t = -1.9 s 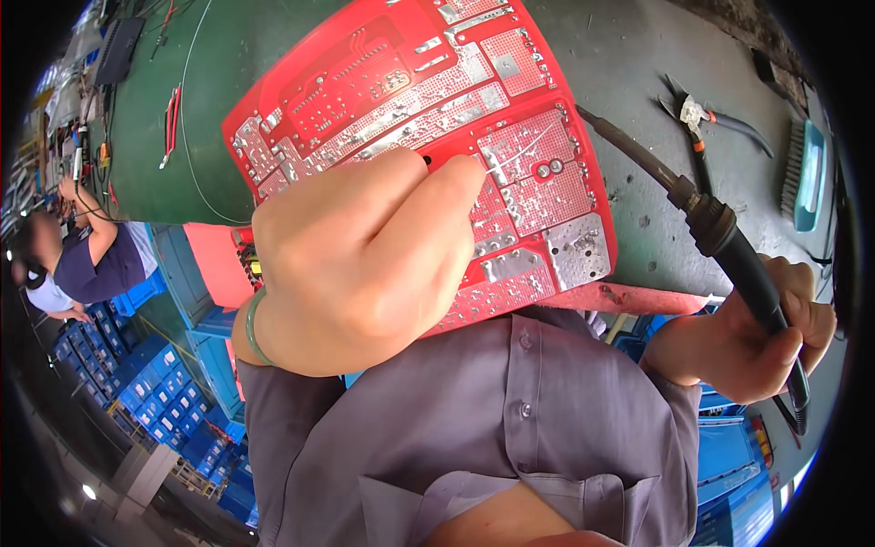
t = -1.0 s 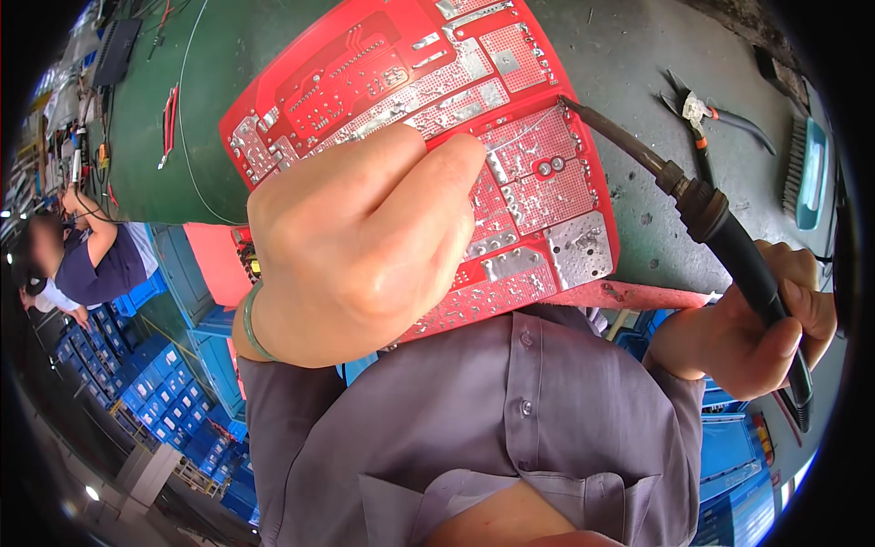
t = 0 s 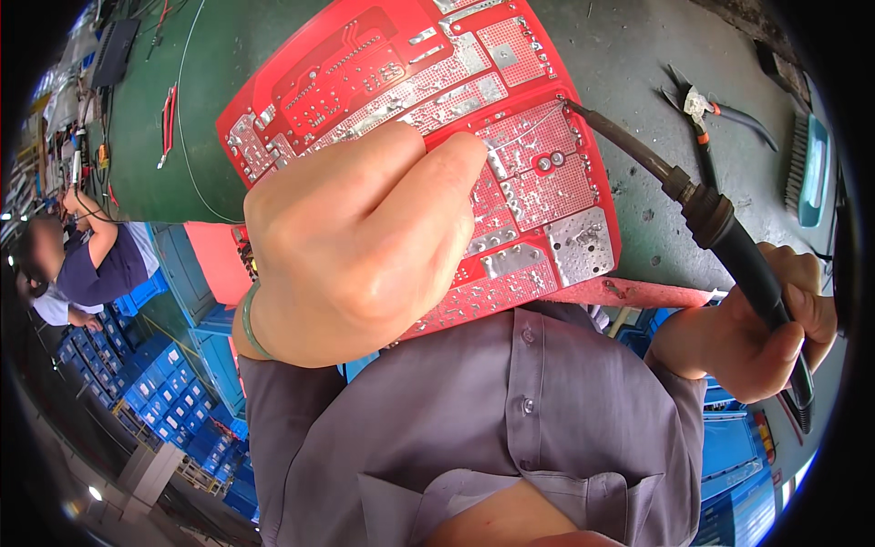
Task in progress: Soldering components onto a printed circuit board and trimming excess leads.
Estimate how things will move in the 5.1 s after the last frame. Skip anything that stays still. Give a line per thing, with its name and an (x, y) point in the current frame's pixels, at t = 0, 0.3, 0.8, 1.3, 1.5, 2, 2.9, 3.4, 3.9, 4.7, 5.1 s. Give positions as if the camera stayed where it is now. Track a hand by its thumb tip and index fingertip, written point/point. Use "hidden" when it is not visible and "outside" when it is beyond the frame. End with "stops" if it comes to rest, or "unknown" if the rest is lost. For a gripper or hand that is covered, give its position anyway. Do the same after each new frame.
black soldering iron: (710, 217) (709, 218) (709, 217) (715, 217) (713, 221) (709, 225) (708, 227) (725, 231) (711, 242) stops
thin solder wire: (510, 139) (510, 139) (510, 139) (506, 137) (510, 141) (518, 140) (513, 139) (515, 153) (524, 156) stops
left hand: (415, 166)/(465, 143) (416, 165)/(463, 137) (417, 160)/(465, 139) (416, 162)/(460, 137) (421, 163)/(465, 139) (426, 162)/(470, 137) (424, 160)/(468, 135) (420, 170)/(470, 148) (430, 171)/(477, 152) stops
right hand: (783, 359)/(794, 295) (781, 360)/(792, 298) (781, 360)/(792, 298) (785, 362)/(793, 298) (784, 365)/(793, 304) (783, 369)/(790, 309) (782, 366)/(783, 310) (788, 368)/(788, 324) (779, 370)/(780, 325) (780, 379)/(778, 324) (780, 381)/(783, 322)

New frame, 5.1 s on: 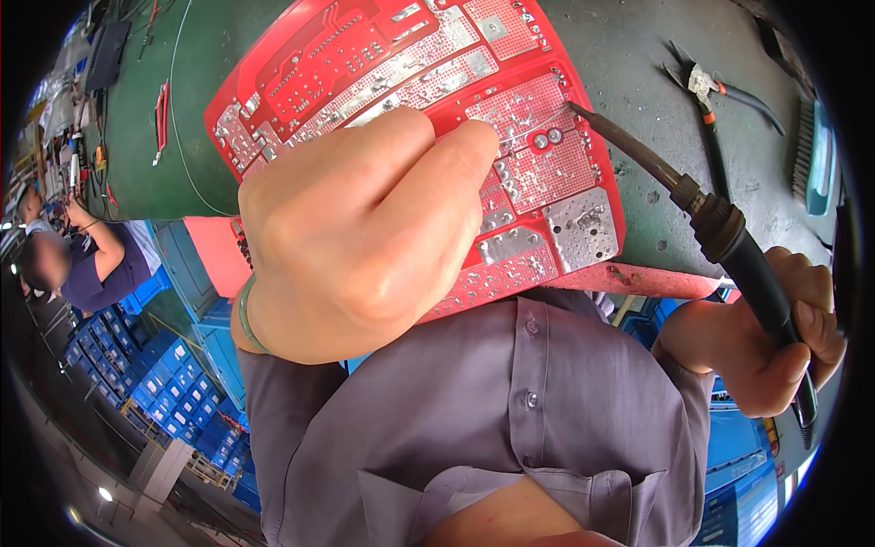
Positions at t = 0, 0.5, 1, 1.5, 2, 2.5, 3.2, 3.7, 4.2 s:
black soldering iron: (718, 230) (722, 227) (725, 227) (723, 239) (724, 240) (725, 238) (721, 238) (723, 245) (718, 248)
thin solder wire: (520, 135) (522, 139) (528, 139) (532, 143) (531, 138) (530, 137) (528, 135) (536, 143) hidden
left hand: (422, 152)/(472, 128) (424, 152)/(475, 127) (426, 156)/(477, 132) (432, 159)/(484, 135) (431, 155)/(479, 134) (428, 156)/(479, 133) (428, 148)/(479, 130) (436, 157)/(493, 138) unknown
right hand: (789, 379)/(794, 316) (795, 367)/(805, 311) (794, 371)/(801, 316) (788, 387)/(792, 326) (790, 393)/(791, 328) (793, 388)/(795, 332) (789, 380)/(795, 326) (788, 392)/(791, 332) (787, 398)/(789, 334)

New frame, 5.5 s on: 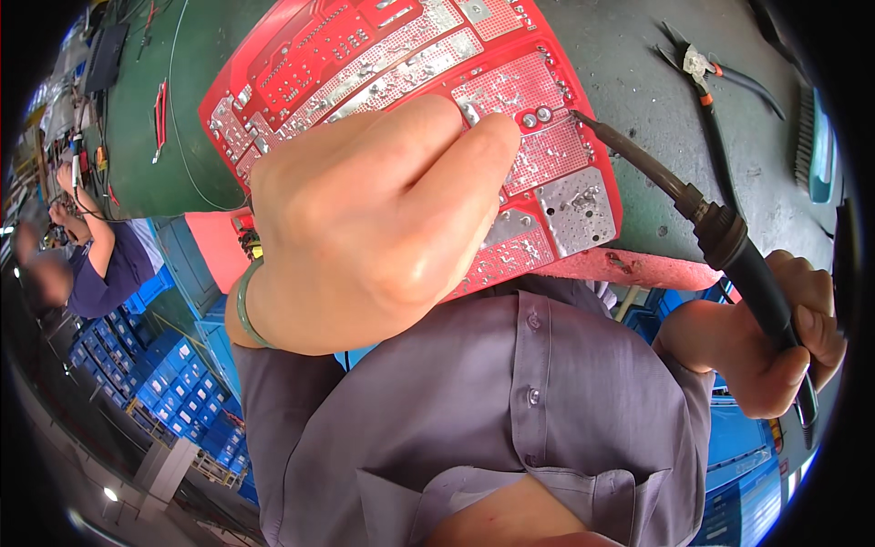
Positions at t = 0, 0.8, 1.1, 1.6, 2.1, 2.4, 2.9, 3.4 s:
black soldering iron: (720, 237) (724, 235) (724, 240) (722, 239) (731, 250) (726, 244) (767, 229) (755, 186)
right hand: (791, 381)/(792, 321) (794, 383)/(795, 322) (791, 389)/(795, 325) (794, 386)/(799, 322) (792, 401)/(796, 344) (795, 396)/(797, 338) (802, 370)/(808, 310) unknown

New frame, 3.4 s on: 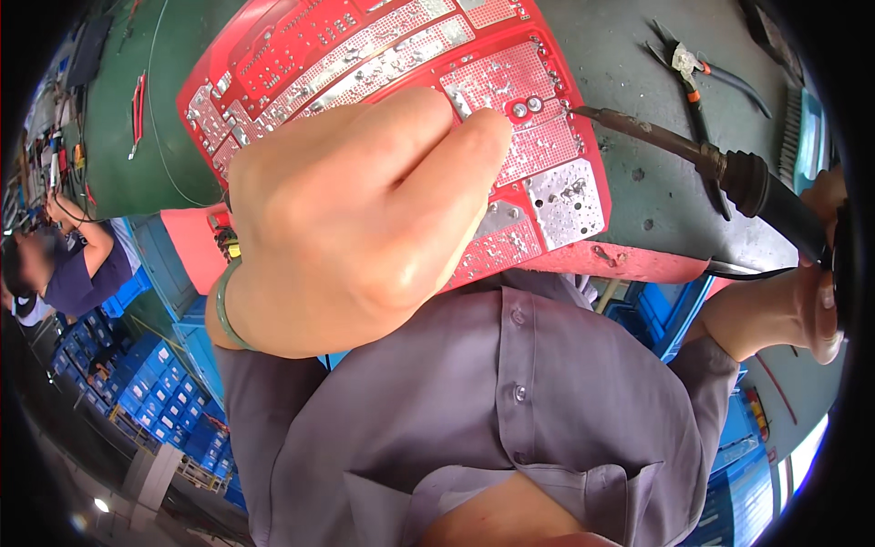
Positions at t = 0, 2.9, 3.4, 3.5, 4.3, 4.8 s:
black soldering iron: (742, 182) hidden hidden hidden (725, 264) (710, 265)
thin solder wire: (530, 123) (527, 118) (524, 116) (527, 119) (528, 137) (517, 149)
red printed circuit board: (413, 82) (413, 82) (413, 82) (413, 82) (413, 82) (405, 100)
left hand: (418, 153)/(476, 126) (421, 137)/(484, 112) (416, 134)/(481, 108) (417, 137)/(480, 112) (422, 146)/(487, 126) (426, 162)/(491, 137)

